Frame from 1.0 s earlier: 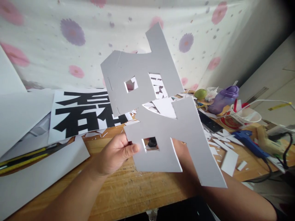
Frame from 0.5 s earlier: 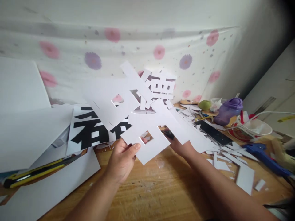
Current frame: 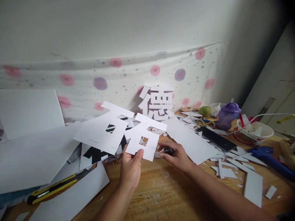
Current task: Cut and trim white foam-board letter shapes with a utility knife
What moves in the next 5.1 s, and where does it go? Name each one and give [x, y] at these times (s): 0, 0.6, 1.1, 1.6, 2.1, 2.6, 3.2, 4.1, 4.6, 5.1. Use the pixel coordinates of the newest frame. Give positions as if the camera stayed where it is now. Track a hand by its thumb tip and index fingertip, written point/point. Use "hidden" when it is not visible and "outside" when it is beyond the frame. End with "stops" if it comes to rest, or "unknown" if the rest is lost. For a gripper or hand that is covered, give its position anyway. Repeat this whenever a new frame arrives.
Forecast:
white foam-board character cutout: [127, 130] [148, 135] [161, 188] [163, 194] [163, 188] [160, 179] stops
black utility knife: [168, 151] [194, 157] [230, 197] [207, 174] [234, 201] outside outside outside outside outside
left hand: [145, 147]/[136, 141] [144, 172]/[144, 160] outside/[130, 203] outside outside/[140, 211] outside/[149, 208] outside/[155, 216] outside/[165, 218] outside/[163, 216] outside/[162, 218]
right hand: [160, 153]/[158, 145] [184, 149]/[184, 147] [213, 196]/[213, 188] [204, 187]/[206, 185] [222, 198]/[212, 174] [217, 214]/[194, 190] outside/[179, 207] outside/[171, 215] outside/[169, 213] outside/[170, 217]

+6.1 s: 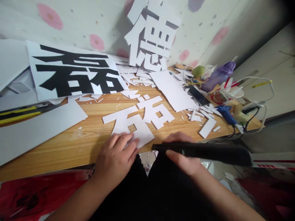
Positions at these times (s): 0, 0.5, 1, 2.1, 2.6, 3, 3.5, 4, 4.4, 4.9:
white foam-board character cutout: [140, 117] [140, 117] [140, 117] [140, 117] [139, 120] [140, 127] [137, 121] [134, 121] stops
black utility knife: [201, 152] [174, 155] [173, 155] [175, 165] [200, 148] [207, 139] [155, 121] [152, 126] [153, 129] [153, 136]
left hand: [136, 147]/[138, 141] [135, 147]/[138, 141] [135, 147]/[138, 142] [135, 148]/[137, 142] [130, 152]/[129, 136] [112, 150]/[123, 140] [119, 150]/[120, 136] [115, 155]/[122, 139] [114, 156]/[123, 140] [111, 155]/[123, 139]
right hand: [165, 149]/[163, 143] [149, 142]/[148, 137] [148, 142]/[146, 137] [150, 148]/[147, 143] [176, 143]/[179, 136] [187, 139]/[188, 127] [135, 135]/[134, 124] [132, 138]/[130, 130] [132, 139]/[130, 132] [130, 139]/[128, 134]

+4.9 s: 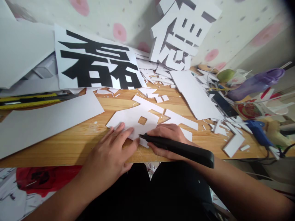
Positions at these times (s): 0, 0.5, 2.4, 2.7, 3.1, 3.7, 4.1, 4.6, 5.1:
black utility knife: [177, 148] [180, 149] [204, 142] [180, 143] [179, 142] [179, 144] [183, 144] [188, 144] [191, 154]
right hand: [149, 145]/[147, 139] [154, 147]/[150, 143] [170, 146]/[169, 142] [153, 145]/[151, 138] [152, 144]/[151, 138] [154, 144]/[151, 140] [157, 146]/[154, 142] [162, 148]/[159, 143] unknown

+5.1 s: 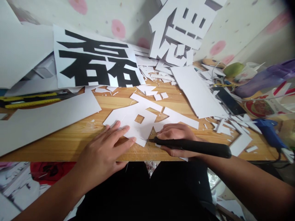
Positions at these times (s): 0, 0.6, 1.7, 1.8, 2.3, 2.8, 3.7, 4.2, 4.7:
white foam-board character cutout: [149, 121] [149, 121] [150, 125] [150, 125] [144, 131] [145, 143] [125, 120] [133, 111] [126, 93]
black utility knife: [186, 154] [190, 168] [184, 179] [166, 179] [156, 176] outside hidden hidden [195, 161]
left hand: [118, 150]/[133, 141] [130, 157]/[132, 139] [119, 145]/[116, 128] [118, 143]/[116, 127] [103, 151]/[98, 135] [95, 210]/[97, 165] outside/[71, 157] [76, 192]/[82, 166] [88, 167]/[88, 134]

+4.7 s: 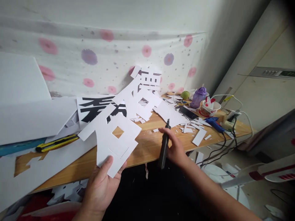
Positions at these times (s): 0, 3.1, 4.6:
white foam-board character cutout: [124, 122] hidden [136, 111]
black utility knife: [165, 145] [143, 120] [154, 115]
right hand: [163, 141]/[161, 129] [139, 119]/[142, 121] [147, 108]/[149, 108]

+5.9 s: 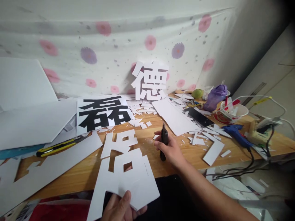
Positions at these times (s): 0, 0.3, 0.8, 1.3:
white foam-board character cutout: [122, 163] [129, 153] [133, 145] [132, 146]
black utility knife: [164, 142] [164, 141] [181, 143] [175, 140]
left hand: [129, 189]/[129, 175] [137, 167]/[145, 186] [146, 171]/[150, 170] [140, 156]/[147, 146]
right hand: [154, 141]/[155, 135] [157, 142]/[157, 131] [185, 133]/[169, 126] [159, 136]/[156, 135]

